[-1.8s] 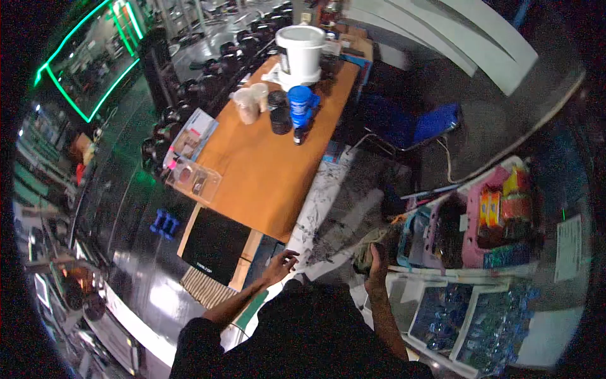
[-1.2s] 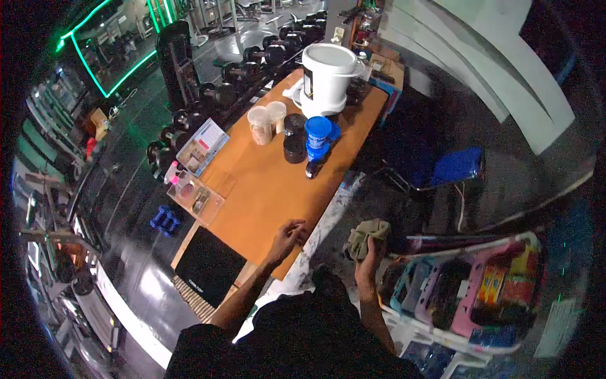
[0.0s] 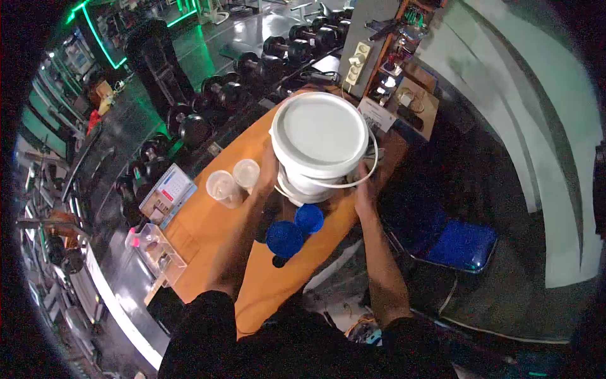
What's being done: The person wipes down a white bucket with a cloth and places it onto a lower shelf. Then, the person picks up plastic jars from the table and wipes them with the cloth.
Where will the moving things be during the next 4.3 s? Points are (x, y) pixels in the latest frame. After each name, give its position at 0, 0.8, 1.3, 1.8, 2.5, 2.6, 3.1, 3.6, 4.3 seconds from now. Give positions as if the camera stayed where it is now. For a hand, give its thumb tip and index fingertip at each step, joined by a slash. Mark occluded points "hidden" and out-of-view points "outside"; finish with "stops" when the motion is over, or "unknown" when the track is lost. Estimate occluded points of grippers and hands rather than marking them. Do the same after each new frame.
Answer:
large white lidded bucket: (318, 142) (323, 132) (225, 284) (218, 329) (206, 333) stops
olive-grey cloth: (358, 174) hidden hidden hidden (254, 319) (270, 312) (176, 330) (178, 333) (198, 349)
right hand: (360, 164)/(367, 154) (368, 156)/(389, 144) (305, 303)/(325, 271) (249, 331)/(251, 312) (242, 322)/(258, 308) (258, 317)/(279, 303) (180, 334)/(173, 327) (182, 336)/(173, 330) (205, 355)/(198, 349)

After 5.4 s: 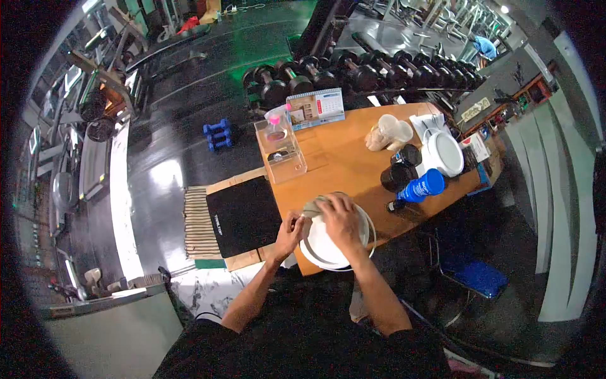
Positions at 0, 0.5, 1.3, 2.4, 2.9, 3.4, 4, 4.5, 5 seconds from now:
large white lidded bucket: (333, 236) (335, 231) (328, 231) (327, 232) (330, 236) (327, 236) (329, 222) (327, 234) (325, 230)
olive-grey cloth: (324, 204) (334, 247) (294, 216) (322, 255) (289, 217) (350, 255) (365, 261) (352, 254) (341, 205)
left hand: (302, 218)/(303, 221) (303, 218)/(302, 218) (291, 237)/(287, 226) (292, 237)/(289, 224) (293, 236)/(289, 230) (309, 257)/(304, 230) (327, 244)/(332, 215) (334, 213)/(328, 201) (323, 199)/(317, 195)
right hand: (327, 213)/(323, 203) (336, 257)/(340, 243) (298, 223)/(295, 210) (332, 258)/(323, 248) (297, 219)/(288, 210) (349, 260)/(356, 244) (364, 263)/(374, 259) (351, 255)/(356, 247) (343, 219)/(348, 204)

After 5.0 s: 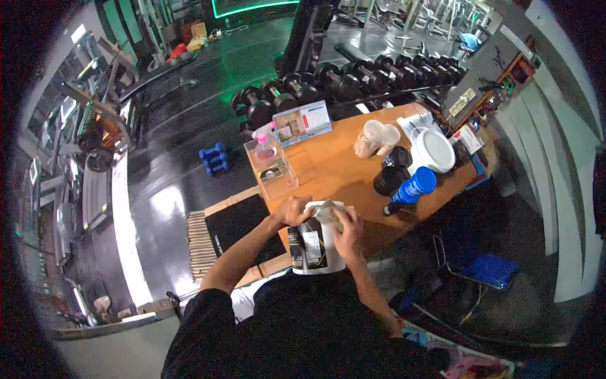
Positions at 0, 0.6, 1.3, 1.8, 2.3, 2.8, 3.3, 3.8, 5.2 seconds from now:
large white lidded bucket: (317, 239) (316, 237) (317, 237) (316, 237) (336, 235) (333, 237) (328, 239) (322, 241) (322, 243)
olive-grey cloth: (330, 212) (343, 251) (338, 267) (332, 247) (371, 254) (358, 255) (345, 255) (329, 232) (323, 227)
left hand: (313, 208)/(307, 205) (313, 208)/(308, 205) (312, 207)/(308, 207) (305, 207)/(301, 208) (316, 209)/(312, 211) (324, 220)/(317, 212) (328, 219)/(324, 208) (322, 215)/(320, 209) (320, 213)/(319, 209)
right hand: (334, 226)/(336, 210) (347, 256)/(346, 242) (339, 272)/(340, 259) (335, 251)/(339, 239) (365, 254)/(376, 249) (345, 257)/(360, 250) (340, 259)/(350, 250) (326, 249)/(321, 235) (328, 236)/(324, 222)

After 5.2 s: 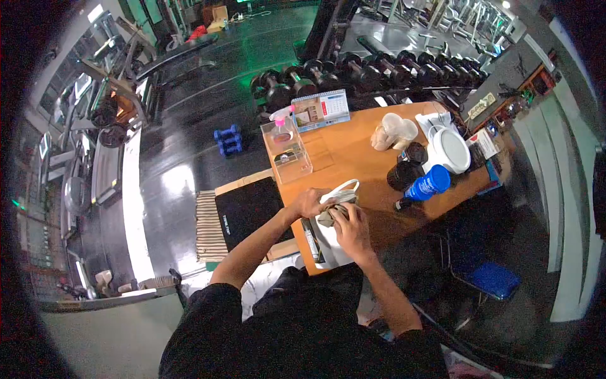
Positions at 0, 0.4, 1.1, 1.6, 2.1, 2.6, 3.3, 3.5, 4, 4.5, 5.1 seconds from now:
large white lidded bucket: (331, 230) (334, 229) (331, 231) (326, 233) (327, 232) (323, 229) (330, 233) (331, 230) (324, 235) (321, 237) (318, 237)
olive-grey cloth: (334, 214) (357, 247) (355, 236) (329, 226) (357, 213) (336, 235) (336, 237) (336, 235) (335, 219) (337, 227) (343, 250)
left hand: (333, 200)/(331, 197) (332, 202)/(330, 202) (322, 205)/(320, 204) (315, 208)/(313, 209) (311, 208)/(310, 207) (310, 210)/(310, 206) (342, 215)/(343, 197) (338, 211)/(336, 193) (325, 212)/(325, 197) (315, 214)/(312, 200) (308, 218)/(304, 203)
right hand: (338, 224)/(335, 209) (361, 251)/(360, 238) (364, 242)/(364, 227) (335, 239)/(330, 227) (354, 220)/(357, 206) (316, 254)/(329, 234) (319, 251)/(327, 236) (321, 249)/(326, 235) (330, 229)/(331, 217) (338, 239)/(340, 223) (344, 255)/(348, 243)

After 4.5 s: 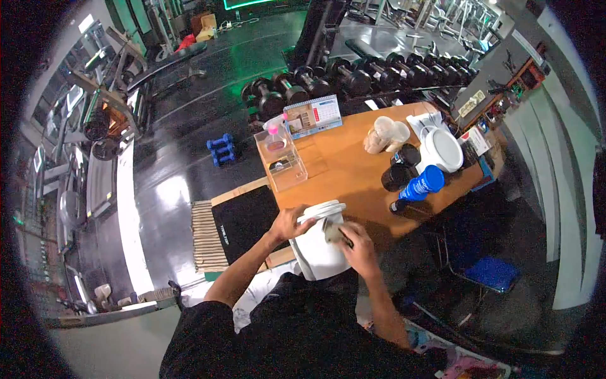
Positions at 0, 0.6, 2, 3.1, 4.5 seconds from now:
large white lidded bucket: (320, 243) (317, 243) (317, 244) (322, 242) (338, 246)
olive-grey cloth: (335, 232) (342, 254) (346, 225) (361, 261) (376, 237)
left hand: (313, 220)/(310, 207) (306, 225)/(301, 210) (301, 228)/(296, 213) (320, 222)/(312, 209) (340, 237)/(339, 216)
right hand: (337, 244)/(338, 228) (344, 259)/(347, 247) (344, 221)/(344, 216) (364, 259)/(360, 263) (362, 239)/(378, 231)

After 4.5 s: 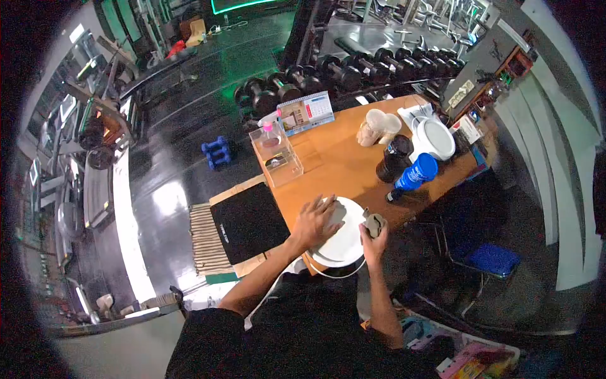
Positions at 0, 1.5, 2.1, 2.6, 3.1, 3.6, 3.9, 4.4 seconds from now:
large white lidded bucket: (337, 234) (360, 283) (339, 354) outside (332, 378) (345, 377) (352, 378) outside
left hand: (339, 225)/(336, 205) (327, 257)/(329, 251) (321, 331)/(327, 332) (321, 372)/(323, 362) (336, 376)/(344, 362) (351, 375)/(358, 365) (355, 376)/(361, 363) outside/(365, 369)
right hand: (361, 227)/(375, 218) (369, 306)/(363, 303) outside outside outside outside outside outside

